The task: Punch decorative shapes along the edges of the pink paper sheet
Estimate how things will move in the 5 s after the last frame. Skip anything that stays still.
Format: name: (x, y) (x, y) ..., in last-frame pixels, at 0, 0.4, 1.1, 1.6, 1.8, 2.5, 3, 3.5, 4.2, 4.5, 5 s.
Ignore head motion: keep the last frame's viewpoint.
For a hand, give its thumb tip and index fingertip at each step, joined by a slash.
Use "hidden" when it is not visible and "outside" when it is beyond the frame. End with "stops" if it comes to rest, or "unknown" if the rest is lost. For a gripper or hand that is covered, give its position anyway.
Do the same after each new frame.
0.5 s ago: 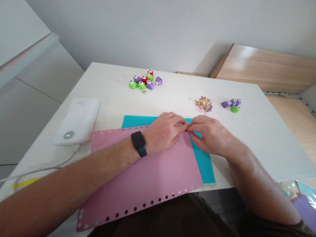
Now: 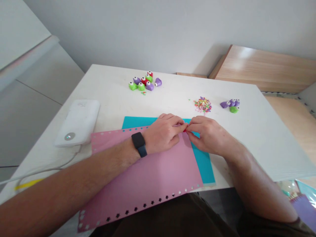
red craft punch: (186, 129) (187, 127) (190, 126) stops
left hand: (178, 133)/(187, 129) (176, 130)/(185, 121) (176, 128)/(183, 121) (179, 127)/(181, 126) (179, 127)/(181, 127) (180, 128)/(181, 127) (182, 128)/(182, 130) (182, 129)/(182, 131) stops
right hand: (190, 132)/(186, 135) (191, 130)/(186, 128) (193, 128)/(190, 126) (193, 126)/(189, 123) (190, 125)/(187, 121) (187, 128)/(185, 128) (188, 127)/(185, 128) (189, 126)/(187, 127) (188, 128)/(185, 129) stops

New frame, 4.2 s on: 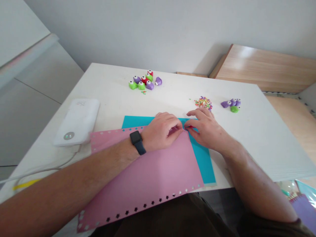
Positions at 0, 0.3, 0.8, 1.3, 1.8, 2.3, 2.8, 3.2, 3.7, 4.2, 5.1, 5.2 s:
right hand: (189, 127)/(185, 129) (189, 128)/(184, 128) (187, 128)/(185, 130) (187, 127)/(185, 128) (188, 129)/(186, 131) (188, 129)/(185, 129) (188, 127)/(182, 120) (190, 120)/(185, 117) (186, 118)/(183, 117) stops

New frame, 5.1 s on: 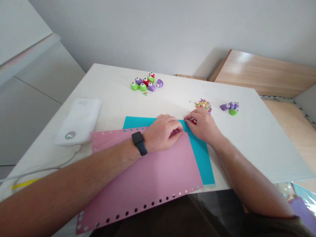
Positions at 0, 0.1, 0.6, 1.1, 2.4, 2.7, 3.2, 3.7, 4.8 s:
red craft punch: (194, 121) (194, 121) (194, 121) (194, 121) (195, 123) (193, 126) (191, 129) (187, 130) (186, 128)
left hand: (182, 132)/(180, 134) (182, 132)/(180, 134) (182, 132)/(180, 134) (182, 132)/(180, 134) (174, 126)/(177, 127) (173, 125)/(178, 126) (173, 123)/(178, 124) stops
right hand: (187, 120)/(184, 121) (187, 120)/(185, 121) (187, 120)/(185, 122) (204, 105)/(204, 107) (196, 127)/(192, 124) (195, 129)/(189, 128) (192, 131)/(186, 128) (189, 132)/(183, 129) (191, 133)/(186, 128)

